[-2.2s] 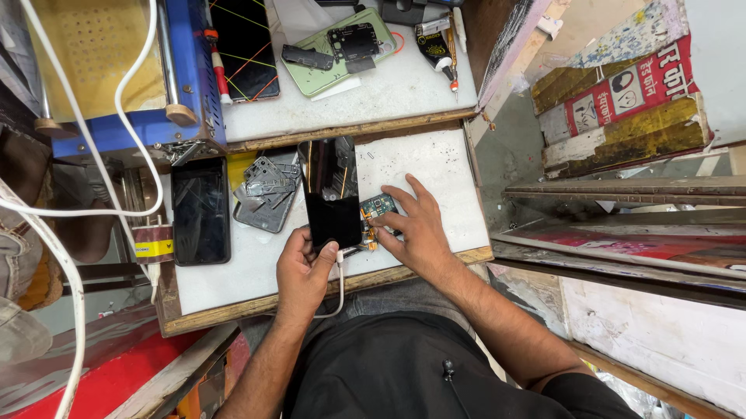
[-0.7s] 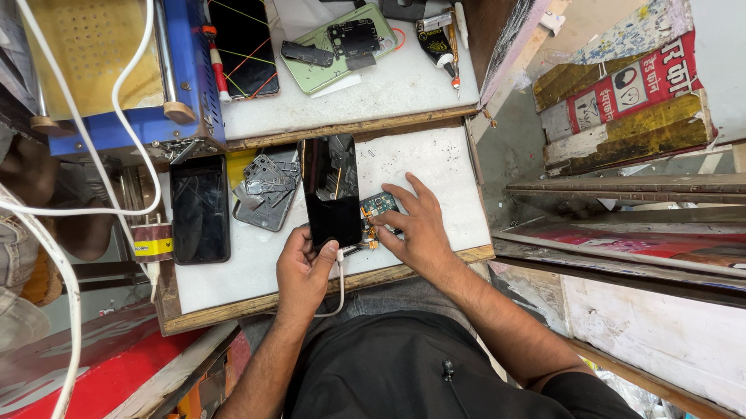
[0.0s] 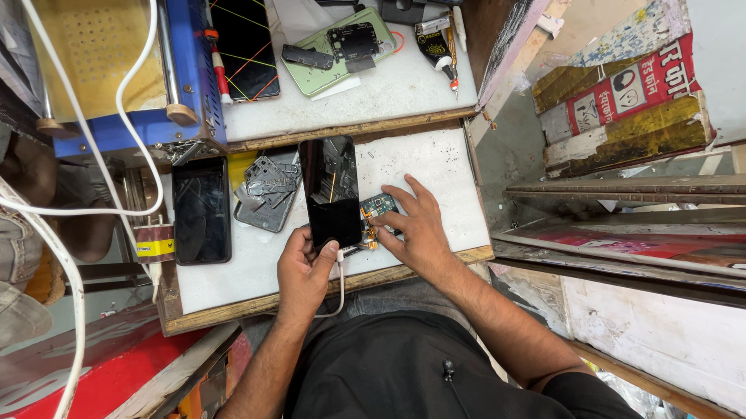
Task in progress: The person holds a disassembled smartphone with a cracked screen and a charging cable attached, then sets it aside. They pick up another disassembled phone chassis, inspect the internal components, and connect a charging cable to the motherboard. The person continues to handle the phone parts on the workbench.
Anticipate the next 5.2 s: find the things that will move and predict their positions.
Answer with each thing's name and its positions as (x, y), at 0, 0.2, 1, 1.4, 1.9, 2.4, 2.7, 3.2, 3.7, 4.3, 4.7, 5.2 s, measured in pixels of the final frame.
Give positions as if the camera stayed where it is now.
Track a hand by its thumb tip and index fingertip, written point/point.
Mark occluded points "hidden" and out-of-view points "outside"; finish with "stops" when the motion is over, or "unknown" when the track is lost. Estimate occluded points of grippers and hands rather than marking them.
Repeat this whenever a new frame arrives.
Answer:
right hand: (377, 231)/(377, 224) (377, 231)/(377, 225) (377, 232)/(376, 225) (378, 231)/(376, 224) (377, 231)/(377, 224) (379, 231)/(377, 224) (377, 231)/(378, 225) (378, 232)/(377, 225) (378, 231)/(378, 224) (381, 222)/(378, 207) (394, 232)/(386, 225) outside

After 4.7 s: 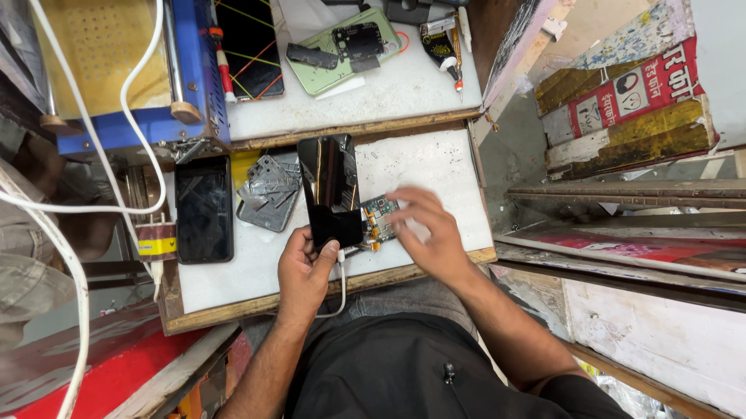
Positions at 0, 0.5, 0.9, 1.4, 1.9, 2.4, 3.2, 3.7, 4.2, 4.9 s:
right hand: (397, 233)/(388, 225) outside (400, 239)/(387, 231) (387, 228)/(372, 209) (385, 230)/(371, 213) (393, 230)/(372, 209) (395, 231)/(372, 210) (391, 231)/(372, 211) (393, 233)/(372, 208) (384, 234)/(369, 211)

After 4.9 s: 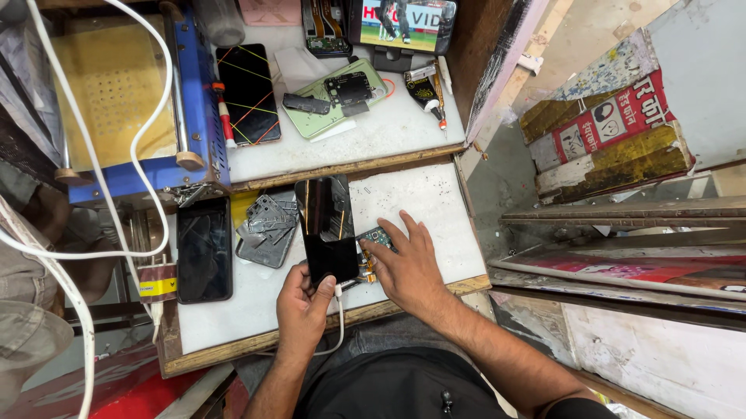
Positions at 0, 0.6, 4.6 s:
right hand: (380, 265)/(365, 243) (376, 264)/(364, 243) outside

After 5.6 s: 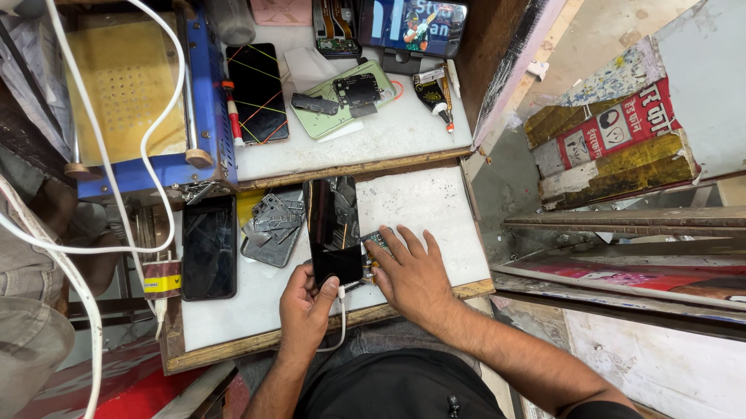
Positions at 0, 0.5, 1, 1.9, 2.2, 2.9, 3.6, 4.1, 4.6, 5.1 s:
right hand: (376, 273)/(371, 242) (381, 269)/(371, 241) (389, 263)/(379, 235) (388, 280)/(396, 281) (384, 285)/(385, 276) (380, 284)/(375, 268) (379, 296)/(377, 282) (380, 306)/(372, 273) (387, 284)/(376, 267) (384, 266)/(379, 255)

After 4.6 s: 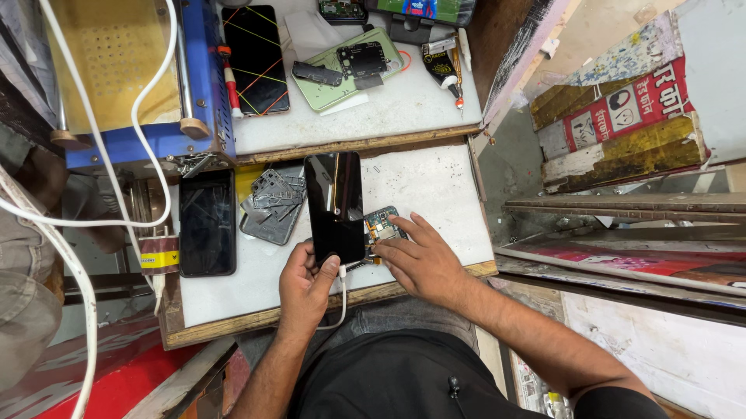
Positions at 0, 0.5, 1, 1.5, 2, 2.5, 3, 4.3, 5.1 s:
right hand: (388, 264)/(378, 247) (386, 246)/(381, 234) stops

